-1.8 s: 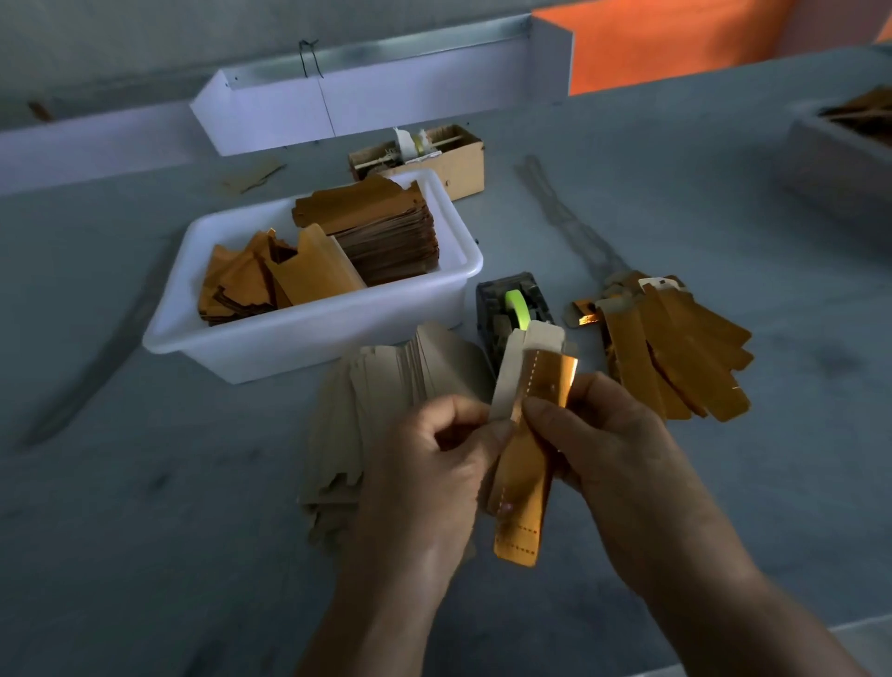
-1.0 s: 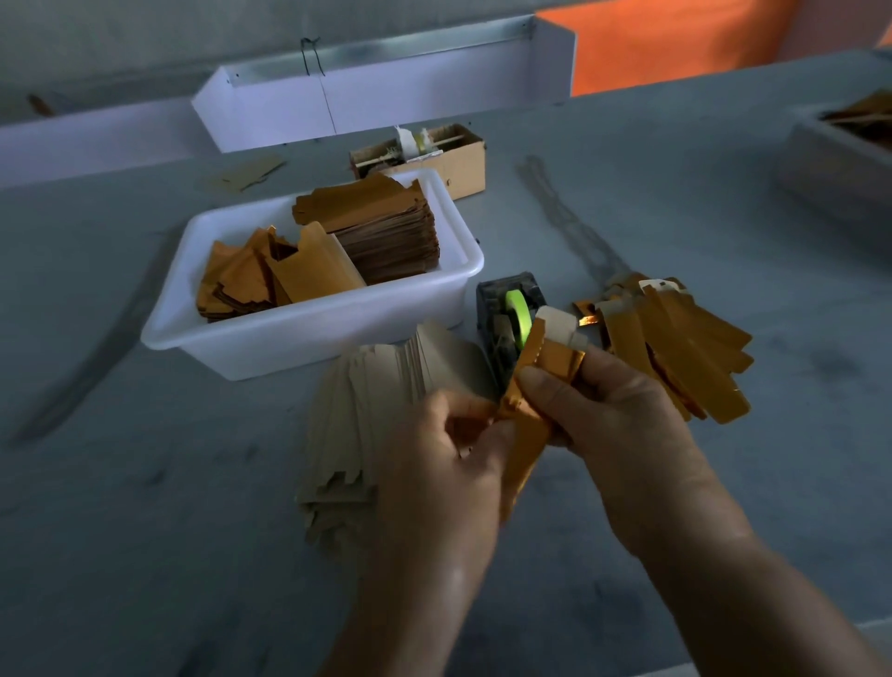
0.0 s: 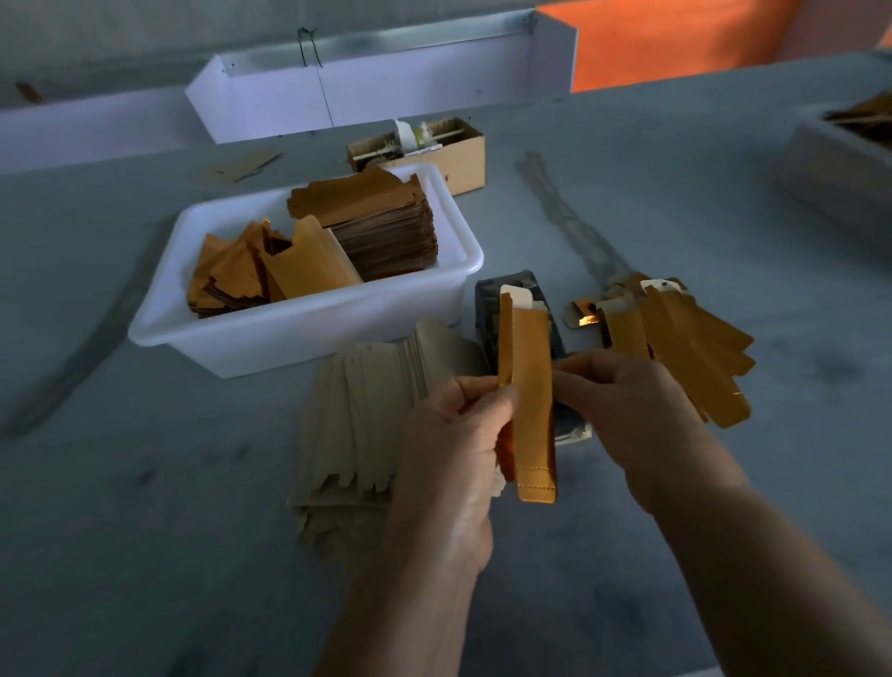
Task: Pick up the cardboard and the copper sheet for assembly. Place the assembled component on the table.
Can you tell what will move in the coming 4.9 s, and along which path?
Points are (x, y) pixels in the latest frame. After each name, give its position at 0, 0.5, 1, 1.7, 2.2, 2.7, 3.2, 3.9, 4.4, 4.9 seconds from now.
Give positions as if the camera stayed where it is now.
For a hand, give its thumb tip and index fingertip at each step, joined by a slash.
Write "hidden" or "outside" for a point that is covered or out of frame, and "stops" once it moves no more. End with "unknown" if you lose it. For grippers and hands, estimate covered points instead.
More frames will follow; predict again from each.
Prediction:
copper-faced cardboard box blank: (530, 396) (520, 399) (547, 393) (543, 431) (544, 435) (537, 452) (534, 430) (651, 376) (649, 365) (643, 364)
copper-faced cardboard box blank: hidden hidden hidden hidden hidden (451, 376) (451, 376) (451, 376) (433, 373) (484, 379)
left hand: (517, 383)/(525, 387) (512, 387)/(523, 398) (531, 370)/(539, 378) (538, 408)/(546, 409) (539, 415)/(550, 420) (527, 403)/(539, 440) (516, 387)/(525, 414) (456, 383)/(391, 365) (380, 349)/(376, 365) (469, 423)/(468, 428)
right hand: (540, 368)/(537, 375) (555, 392)/(561, 409) (558, 399)/(556, 409) (558, 414)/(540, 412) (534, 406)/(561, 381) (525, 422)/(558, 397) (529, 431)/(567, 398) (657, 345)/(651, 352) (653, 350)/(665, 316) (547, 389)/(537, 349)

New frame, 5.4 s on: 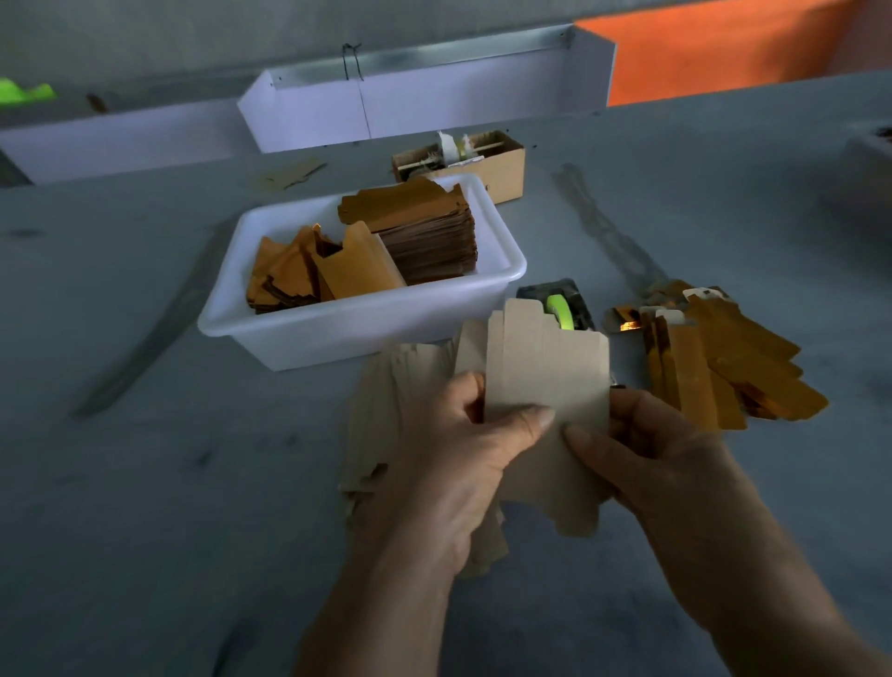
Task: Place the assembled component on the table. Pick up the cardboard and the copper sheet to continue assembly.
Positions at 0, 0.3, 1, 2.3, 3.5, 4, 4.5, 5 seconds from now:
copper-faced cardboard box blank: (548, 408) (542, 405) (558, 436) (593, 425) (564, 403) (567, 396) (588, 401) (596, 418)
left hand: (557, 409)/(535, 380) (551, 398)/(533, 379) (559, 418)/(582, 425) (581, 420)/(565, 394) (550, 391)/(564, 399) (556, 387)/(559, 396) (575, 378)/(576, 390) (589, 412)/(594, 416)
right hand: (570, 435)/(566, 398) (573, 425)/(564, 415) (584, 425)/(581, 410) (580, 382)/(569, 382) (582, 376)/(577, 382) (598, 402)/(601, 421) (596, 405)/(600, 421) (601, 416)/(589, 413)

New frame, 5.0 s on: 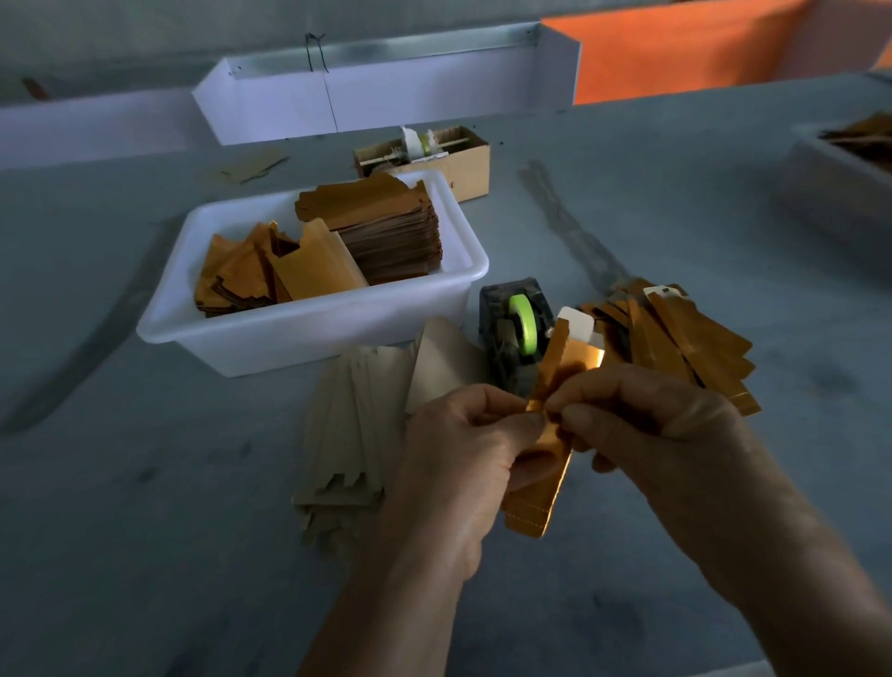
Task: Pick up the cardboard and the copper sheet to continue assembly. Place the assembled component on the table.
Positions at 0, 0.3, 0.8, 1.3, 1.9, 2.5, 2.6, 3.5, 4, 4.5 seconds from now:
copper-faced cardboard box blank: (552, 423) (549, 433) (551, 437) (555, 426) (621, 405) (626, 391) (628, 389) (611, 371) stops
copper-faced cardboard box blank: (446, 367) (446, 367) (446, 367) (446, 367) (446, 367) (444, 381) (439, 378) (468, 395) (472, 399) (475, 424)
left hand: (549, 414)/(553, 419) (556, 422)/(562, 427) (544, 409)/(558, 429) (529, 416)/(551, 434) (457, 378)/(455, 387) (406, 369)/(393, 399) (396, 368)/(389, 399) (492, 421)/(455, 413) (483, 406)/(479, 407) (499, 408)/(510, 451)
right hand: (559, 419)/(546, 417) (545, 424)/(559, 382) (536, 422)/(567, 396) (520, 428)/(593, 388) (608, 382)/(611, 357) (631, 386)/(639, 359) (633, 387)/(641, 359) (506, 430)/(492, 429) (492, 439)/(522, 424) (489, 433)/(483, 414)

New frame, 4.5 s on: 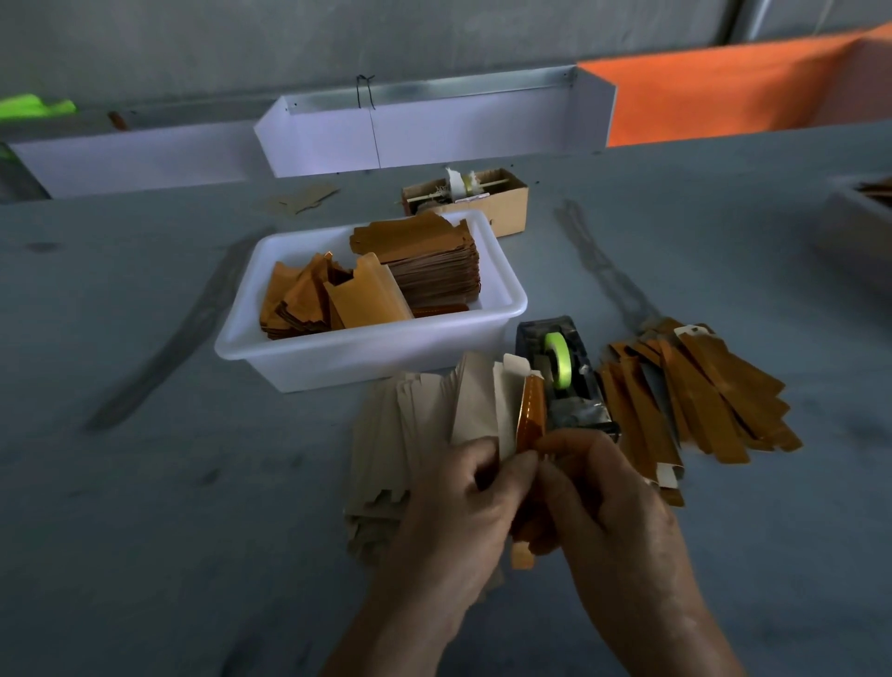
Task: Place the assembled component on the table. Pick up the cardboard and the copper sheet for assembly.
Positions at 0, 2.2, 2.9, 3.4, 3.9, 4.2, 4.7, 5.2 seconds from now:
copper-faced cardboard box blank: (524, 454) (554, 529) (530, 501) (554, 479) (549, 453) (581, 447) (580, 449) (583, 485)
left hand: (540, 440)/(547, 480) (548, 540)/(533, 530) (515, 464)/(525, 487) (536, 443)/(548, 465) (535, 423)/(545, 435) (566, 405)/(570, 421) (574, 413)/(584, 429) (577, 448)/(585, 465)
right hand: (529, 462)/(524, 444) (550, 471)/(523, 485) (619, 400)/(610, 404) (575, 407)/(574, 417) (585, 432)/(592, 456) (593, 438)/(589, 451) (619, 436)/(617, 449) (590, 465)/(567, 448)

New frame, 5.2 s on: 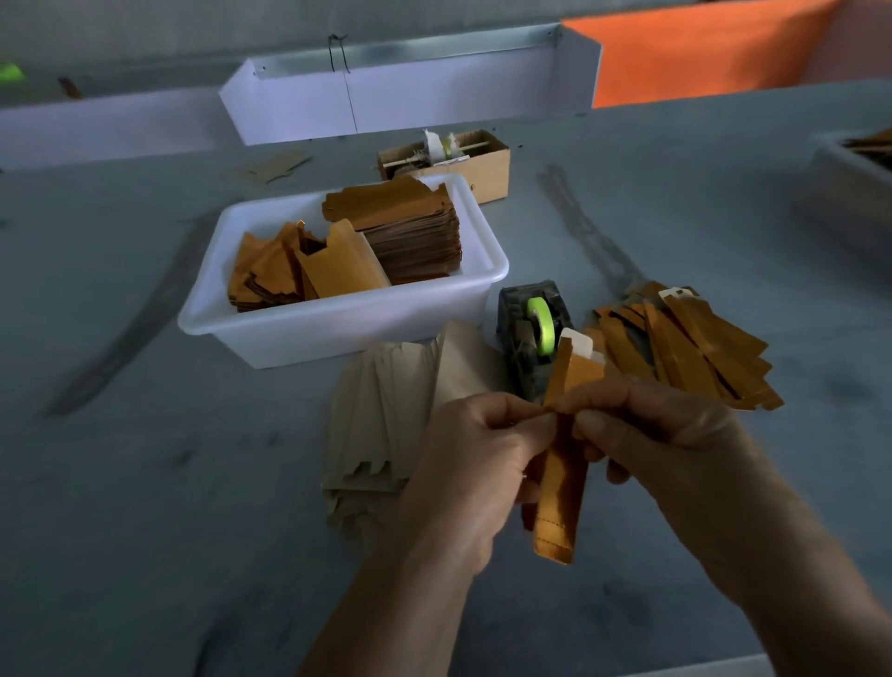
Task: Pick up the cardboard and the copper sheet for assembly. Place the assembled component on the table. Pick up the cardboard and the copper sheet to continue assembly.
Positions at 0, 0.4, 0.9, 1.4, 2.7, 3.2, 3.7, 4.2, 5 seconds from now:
copper-faced cardboard box blank: (564, 447) (568, 445) (571, 438) (560, 438) (647, 387) (659, 396) (649, 385) stops
copper-faced cardboard box blank: (468, 366) (468, 366) (468, 366) (468, 366) (477, 387) (460, 391) (512, 374) (496, 418) (502, 446)
left hand: (559, 412)/(567, 428) (562, 427)/(579, 426) (550, 415)/(577, 438) (540, 423)/(549, 431) (473, 373)/(438, 387) (425, 380)/(419, 371) (475, 408)/(479, 425) (519, 409)/(499, 386) (523, 418)/(538, 432)
right hand: (572, 428)/(548, 411) (564, 430)/(578, 393) (552, 423)/(577, 398) (558, 450)/(578, 413) (635, 385)/(652, 366) (666, 373)/(667, 359) (578, 388)/(544, 371) (538, 439)/(513, 442) (517, 442)/(511, 430)

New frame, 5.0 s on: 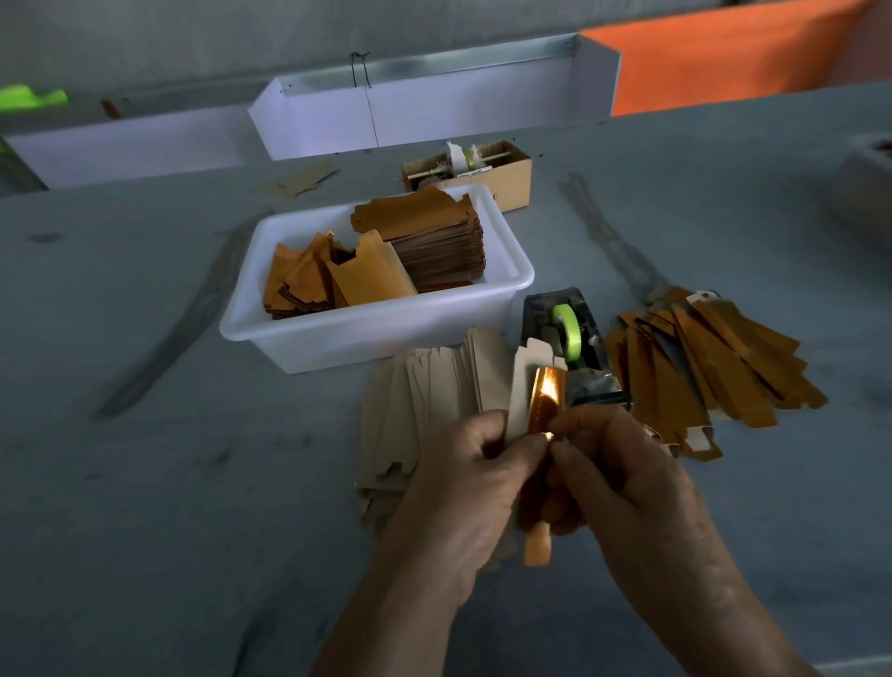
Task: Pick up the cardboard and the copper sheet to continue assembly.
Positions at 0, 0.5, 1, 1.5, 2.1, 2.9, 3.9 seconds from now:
copper-faced cardboard box blank: (538, 447) (564, 476) (582, 419) (576, 455) (552, 422) (557, 401) (596, 434)
left hand: (553, 423)/(568, 437) (566, 445)/(555, 439) (544, 563)/(530, 480) (578, 438)/(575, 448) (537, 405)/(539, 410) (544, 386)/(549, 393) (586, 414)/(586, 429)
right hand: (547, 446)/(542, 434) (571, 445)/(546, 429) (565, 419)/(554, 430) (583, 413)/(560, 425) (593, 380)/(602, 389) (601, 406)/(607, 422) (628, 432)/(600, 426)

